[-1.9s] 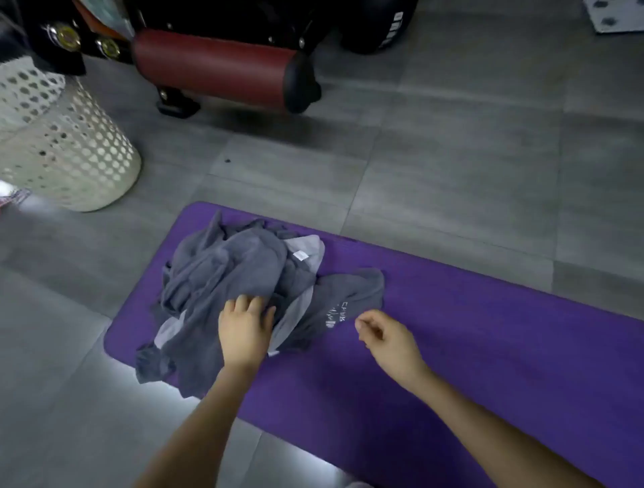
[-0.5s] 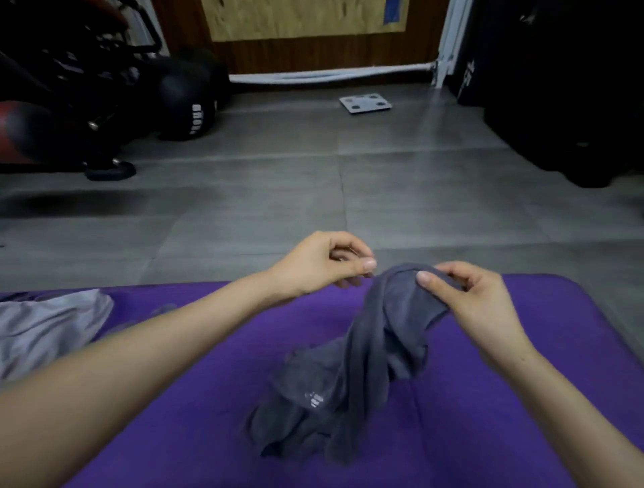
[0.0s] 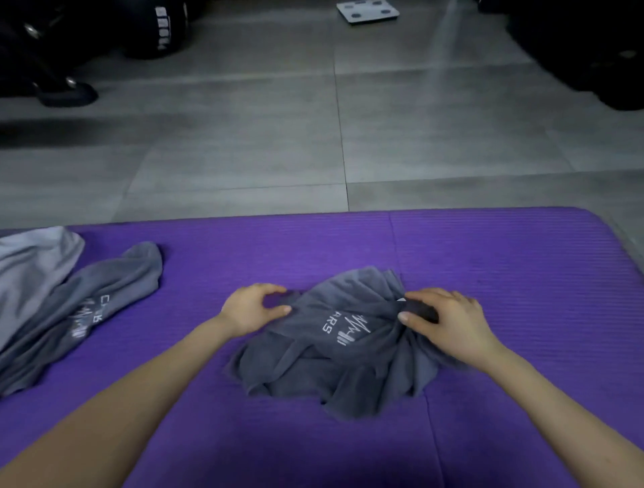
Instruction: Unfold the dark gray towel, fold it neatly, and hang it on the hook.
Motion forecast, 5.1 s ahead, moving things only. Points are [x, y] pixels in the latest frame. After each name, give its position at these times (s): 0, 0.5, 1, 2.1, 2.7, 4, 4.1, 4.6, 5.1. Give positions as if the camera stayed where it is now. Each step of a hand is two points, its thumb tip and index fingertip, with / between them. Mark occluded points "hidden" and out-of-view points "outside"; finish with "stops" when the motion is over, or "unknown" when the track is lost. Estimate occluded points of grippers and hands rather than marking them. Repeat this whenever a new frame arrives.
dark gray towel with white logo: [347, 342] [384, 356] [368, 362] [392, 353] [420, 366] [454, 380] [444, 375] [410, 405] [421, 392]
left hand: [296, 311]/[284, 292] [345, 340]/[348, 326] [249, 344]/[253, 339] [350, 307]/[350, 304] [465, 251]/[459, 241] [343, 335]/[334, 320] [318, 339]/[317, 330] [218, 352]/[222, 341] [312, 327]/[328, 309]
right hand: [394, 313]/[402, 295] [468, 441]/[457, 429] [417, 295]/[412, 297] [514, 259]/[513, 259] [461, 255]/[466, 247] [403, 294]/[399, 288] [383, 292]/[375, 292] [359, 362]/[345, 349] [393, 357]/[386, 329]

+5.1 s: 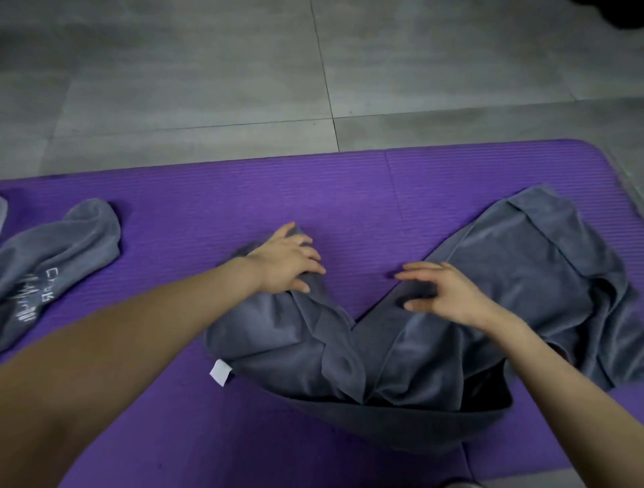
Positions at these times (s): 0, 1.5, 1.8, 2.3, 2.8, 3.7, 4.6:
dark gray towel with white logo: [433, 342] [373, 254] [373, 255] [366, 271] [348, 294] [335, 315] [327, 304]
left hand: [311, 286]/[326, 265] [172, 338]/[164, 344] [183, 315]/[163, 316] [64, 352]/[56, 366] [55, 424]/[43, 416] [418, 279]/[433, 262] [464, 260]/[443, 237]
right hand: [402, 310]/[392, 282] [312, 327]/[315, 304] [329, 351]/[332, 343] [296, 367]/[302, 375] [287, 416]/[282, 411] [528, 392]/[515, 369] [542, 195]/[563, 188]

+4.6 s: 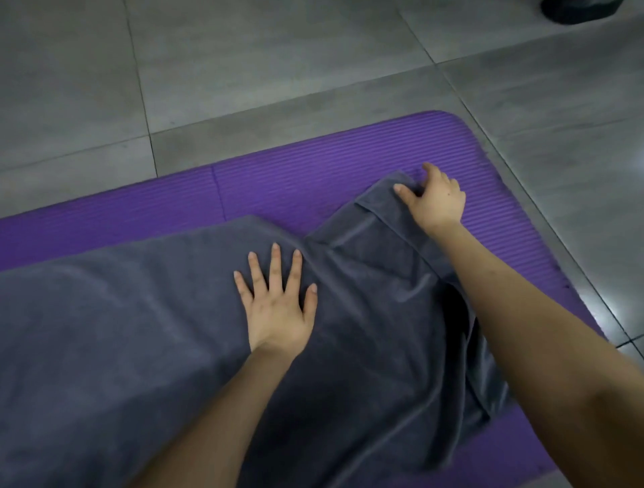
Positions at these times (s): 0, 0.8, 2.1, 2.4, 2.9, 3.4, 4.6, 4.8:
dark gray towel with white logo: [211, 347] [223, 312] [214, 325] [249, 342] [249, 342] [204, 355] [348, 315] [374, 304]
left hand: [311, 286]/[294, 258] [344, 280]/[338, 250] [356, 424]/[347, 393] [89, 456]/[94, 432] outside outside [56, 452]/[45, 452] [368, 450]/[385, 432]
right hand: [396, 186]/[422, 171] [535, 277]/[541, 275] [466, 395]/[474, 362] [272, 379]/[280, 349] outside outside [293, 189]/[288, 191] [381, 179]/[374, 168]

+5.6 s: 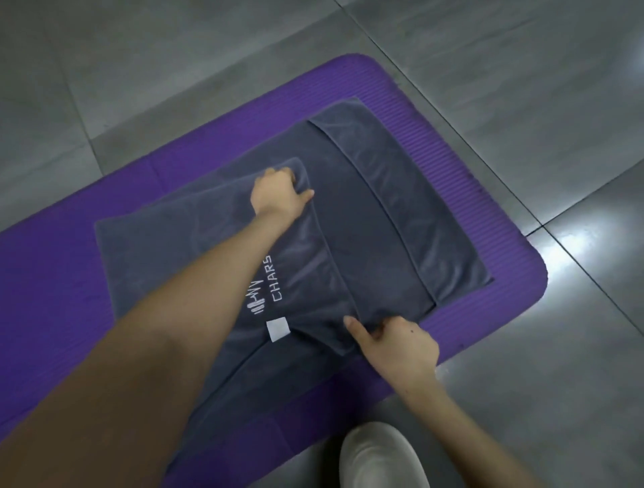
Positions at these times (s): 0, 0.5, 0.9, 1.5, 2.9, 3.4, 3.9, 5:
dark gray towel with white logo: [292, 257] [290, 272] [291, 263] [292, 266] [320, 262] [312, 263] [288, 256] [312, 265]
left hand: [311, 187]/[291, 185] [268, 164]/[269, 159] [283, 69]/[281, 66] [344, 139]/[340, 118] [214, 217]/[205, 194] [268, 256]/[266, 239] [229, 295]/[236, 290] [266, 301]/[266, 304]
right hand: [346, 314]/[375, 341] [369, 313]/[376, 315] [447, 250]/[448, 247] [478, 242]/[477, 237] [359, 258]/[359, 226] [452, 254]/[476, 233] [342, 273]/[346, 263] [203, 190]/[224, 170]

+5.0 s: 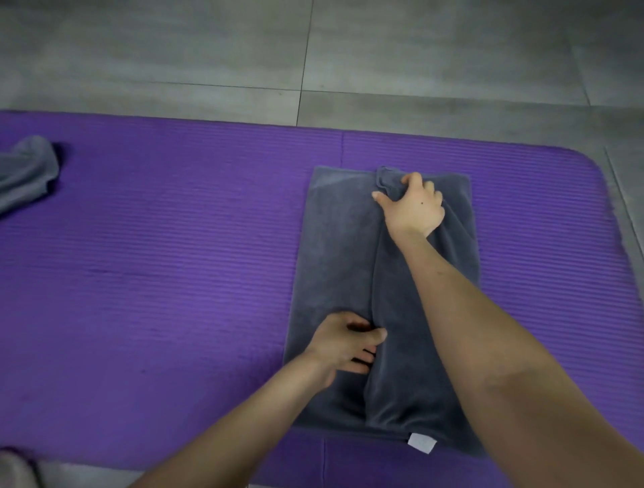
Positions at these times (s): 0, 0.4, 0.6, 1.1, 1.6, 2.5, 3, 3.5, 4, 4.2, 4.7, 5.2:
dark gray towel with white logo: [382, 302] [386, 303] [376, 299] [366, 302] [254, 293] [252, 277] [292, 322] [293, 318] [289, 311] [286, 312] [274, 316] [280, 315]
left hand: [387, 331]/[376, 330] [385, 339]/[383, 326] [348, 335]/[349, 318] [307, 375]/[286, 363] [123, 287]/[133, 260] [206, 345]/[202, 313] [204, 347]/[201, 342] [218, 245]/[218, 229] [195, 232]/[186, 230] [188, 230]/[170, 234] [209, 327]/[214, 306] [147, 381]/[169, 375]
right hand: [376, 191]/[403, 184] [406, 171]/[409, 169] [385, 143]/[387, 140] [380, 199]/[385, 185] [382, 266]/[379, 251] [372, 288]/[380, 289] [413, 350]/[431, 340] [409, 268]/[417, 268] [402, 238]/[409, 236] [398, 248]/[415, 236] [336, 362]/[334, 322] [408, 395]/[370, 359]

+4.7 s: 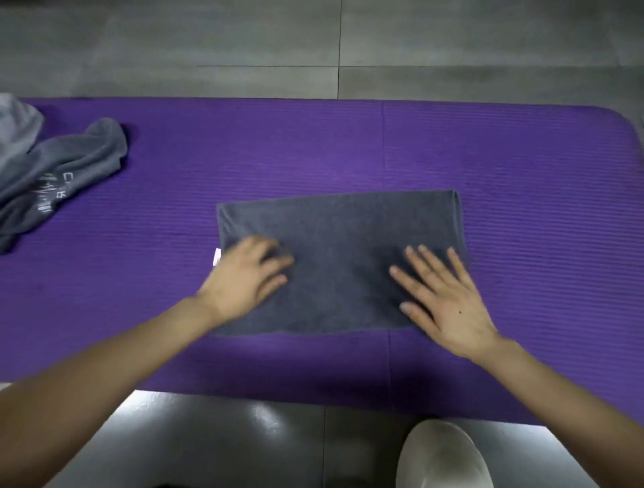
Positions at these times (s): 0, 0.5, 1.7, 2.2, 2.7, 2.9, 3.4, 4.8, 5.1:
dark gray towel with white logo: [340, 262] [344, 262] [351, 274] [366, 277] [372, 269] [378, 261] [378, 212] hidden hidden
left hand: [284, 273]/[283, 258] [232, 321]/[250, 317] [336, 303]/[339, 291] [366, 290]/[358, 261] [384, 211]/[383, 216] [383, 206]/[384, 201] [356, 190]/[337, 139] unknown
right hand: [401, 297]/[394, 265] [461, 330]/[427, 298] [372, 325]/[368, 297] [384, 264]/[376, 262] [449, 206]/[444, 217] [431, 217]/[420, 206] [407, 192]/[453, 125] unknown

